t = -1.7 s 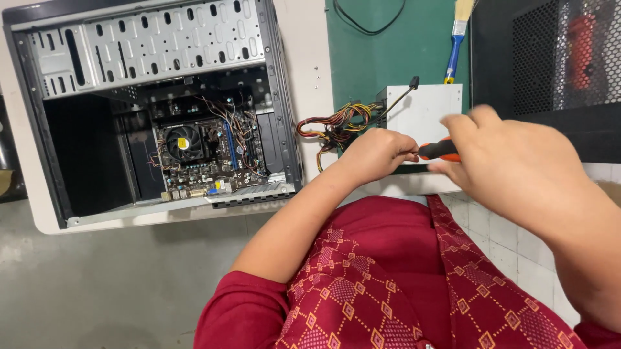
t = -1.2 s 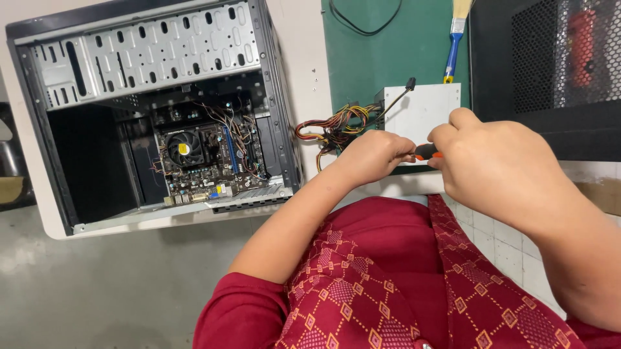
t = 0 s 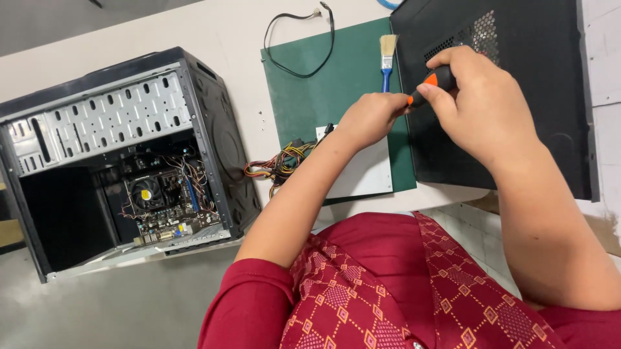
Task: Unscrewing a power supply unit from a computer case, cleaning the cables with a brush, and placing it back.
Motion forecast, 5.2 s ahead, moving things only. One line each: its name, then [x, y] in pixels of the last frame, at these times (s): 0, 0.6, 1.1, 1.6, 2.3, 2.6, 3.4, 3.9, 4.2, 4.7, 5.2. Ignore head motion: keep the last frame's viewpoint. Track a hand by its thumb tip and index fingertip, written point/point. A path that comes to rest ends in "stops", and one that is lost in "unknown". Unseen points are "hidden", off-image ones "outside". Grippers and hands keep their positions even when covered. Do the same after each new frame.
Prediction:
orange and black screwdriver: [423, 92] [422, 87] [410, 99] [403, 98] [394, 97] [399, 101] [430, 92] [447, 100] [473, 88] [419, 100] [425, 108]
left hand: [398, 111]/[401, 117] [403, 114]/[394, 119] [402, 119]/[398, 126] [395, 122]/[403, 117] [392, 122]/[394, 120] [397, 120]/[394, 126] [388, 138]/[381, 116] [389, 142]/[387, 119] [387, 142]/[387, 118] [390, 138]/[386, 126] [388, 138]/[384, 125]
right hand: [427, 90]/[432, 67] [424, 97]/[433, 73] [436, 116]/[418, 97] [393, 100]/[435, 116] [425, 121]/[395, 111] [410, 88]/[449, 118] [404, 114]/[446, 116] [434, 124]/[427, 99] [410, 109]/[444, 106] [430, 127]/[421, 115] [459, 88]/[482, 120]

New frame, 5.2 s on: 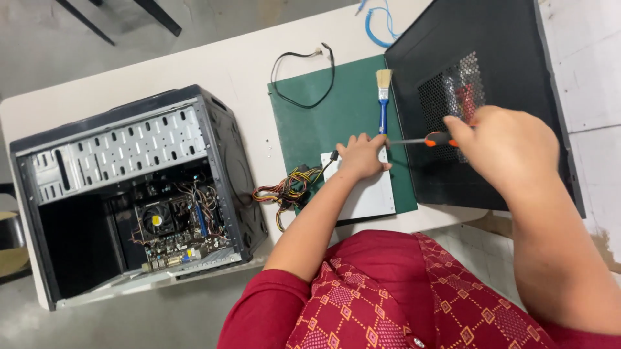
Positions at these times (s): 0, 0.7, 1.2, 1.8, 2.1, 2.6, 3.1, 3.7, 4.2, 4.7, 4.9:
orange and black screwdriver: [430, 141] [408, 167] [394, 180] stops
blue-handled paintbrush: [383, 103] [383, 103] [383, 103] [382, 101] [371, 106] [379, 122] [368, 116] [413, 189] [411, 184] [413, 180] [417, 188]
grey power supply with cables: [364, 188] [364, 188] [364, 188] [364, 188] [364, 188] [360, 179] [354, 179] [367, 178] [380, 176] [375, 170] [379, 170]
left hand: [390, 163]/[386, 151] [317, 195]/[287, 164] [268, 187]/[274, 180] [258, 183]/[297, 180] [264, 165]/[272, 166] [274, 164]/[278, 166] [297, 161]/[301, 166] [348, 129]/[347, 140] [353, 116]/[356, 125] [361, 143]/[351, 122] [363, 152]/[355, 131]
right hand: [453, 119]/[476, 146] [425, 172]/[429, 162] [398, 202]/[402, 180] [370, 131]/[394, 122] [378, 131]/[391, 121] [378, 142]/[386, 148] [369, 131]/[371, 132] [384, 201]/[400, 186] [366, 212]/[415, 186] [378, 204]/[404, 199] [379, 201]/[395, 199]

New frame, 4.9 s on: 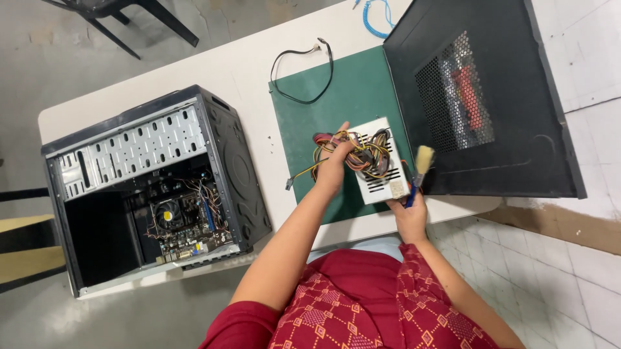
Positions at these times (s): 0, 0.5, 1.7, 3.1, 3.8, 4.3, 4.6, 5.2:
blue-handled paintbrush: [417, 179] [391, 199] [295, 144] [332, 160] [352, 172] [335, 196] stops
grey power supply with cables: [376, 162] [360, 166] [345, 108] [345, 120] stops
left hand: [357, 144]/[349, 123] [322, 143]/[329, 130] [309, 210]/[304, 208] [310, 192]/[314, 192] [315, 202]/[311, 189] [317, 207]/[317, 192] [317, 206]/[317, 192] [320, 200]/[322, 196]
right hand: [379, 194]/[396, 191] [354, 208]/[396, 178] [343, 146]/[302, 133] [345, 174]/[344, 163] [360, 180]/[362, 175] [342, 202]/[342, 197] [343, 206]/[342, 200] [349, 204]/[349, 197]

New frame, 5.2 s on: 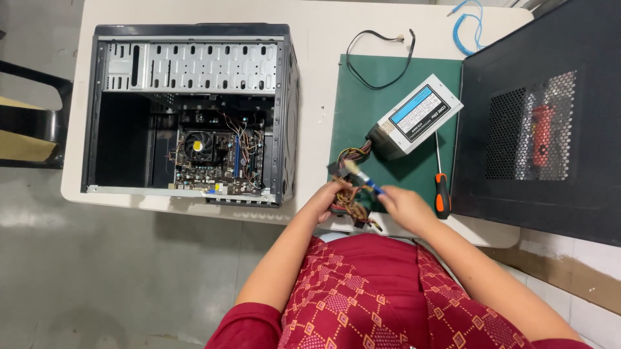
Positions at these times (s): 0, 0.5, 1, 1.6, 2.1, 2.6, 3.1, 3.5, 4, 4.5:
blue-handled paintbrush: [370, 183] [380, 173] [381, 164] [408, 181] [379, 206] [429, 192] [382, 208] [410, 179] [374, 187] [383, 170]
left hand: [352, 185]/[352, 182] [347, 180]/[348, 186] [349, 190]/[348, 192] [340, 174]/[350, 182] [339, 170]/[351, 180] [333, 171]/[341, 184] [327, 177]/[343, 187] [332, 180]/[334, 183] [330, 179]/[327, 184] [331, 186]/[329, 188]
right hand: [381, 196]/[380, 190] [389, 187]/[392, 184] [397, 189]/[391, 176] [407, 183]/[407, 186] [384, 212]/[380, 210] [430, 191]/[428, 192] [381, 222]/[377, 214] [413, 187]/[409, 183] [376, 193]/[371, 190] [386, 178]/[383, 173]

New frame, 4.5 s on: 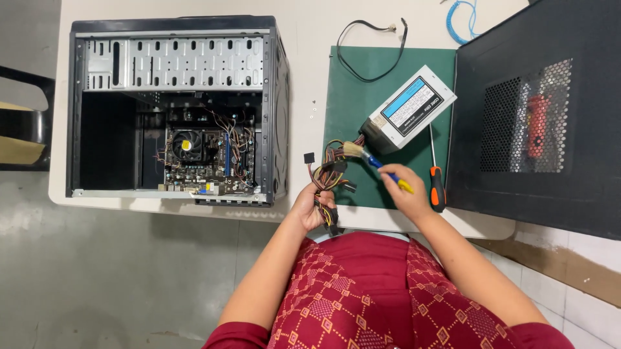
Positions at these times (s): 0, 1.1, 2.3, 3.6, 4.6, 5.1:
blue-handled paintbrush: [379, 167] [348, 149] [375, 163] [385, 181] [388, 184] [367, 221]
left hand: [327, 185]/[325, 187] [334, 196]/[334, 195] [333, 200]/[335, 198] [338, 202]/[342, 200] [330, 196]/[330, 193] [328, 187]/[325, 187]
right hand: [383, 175]/[379, 171] [349, 146]/[349, 144] [380, 166]/[376, 161] [389, 189]/[386, 184] [391, 187]/[388, 183] [375, 216]/[372, 214]

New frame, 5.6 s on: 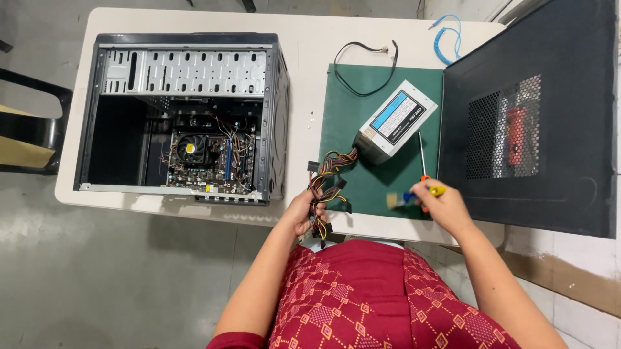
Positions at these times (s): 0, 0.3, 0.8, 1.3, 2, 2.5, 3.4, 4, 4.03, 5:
blue-handled paintbrush: [413, 196] [417, 154] [389, 167] stops
grey power supply with cables: [396, 121] [396, 121] [396, 121] [386, 124] [351, 100] [131, 120] [95, 149] [125, 161] [127, 160] [149, 164]
left hand: [322, 194]/[321, 194] [324, 193]/[322, 193] [329, 194]/[329, 191] [334, 200]/[336, 197] [275, 190]/[286, 174] outside/[6, 228] [38, 86]/[49, 85] [129, 96]/[129, 100] [134, 99]/[134, 101] [146, 109]/[151, 104]
right hand: [416, 187]/[414, 190] [407, 183]/[408, 160] [384, 153]/[414, 103] [411, 157]/[367, 109] [394, 111]/[367, 55] [207, 127]/[153, 63] [85, 158]/[117, 95] [85, 147]/[151, 110] [84, 146]/[149, 110] [142, 146]/[164, 130]

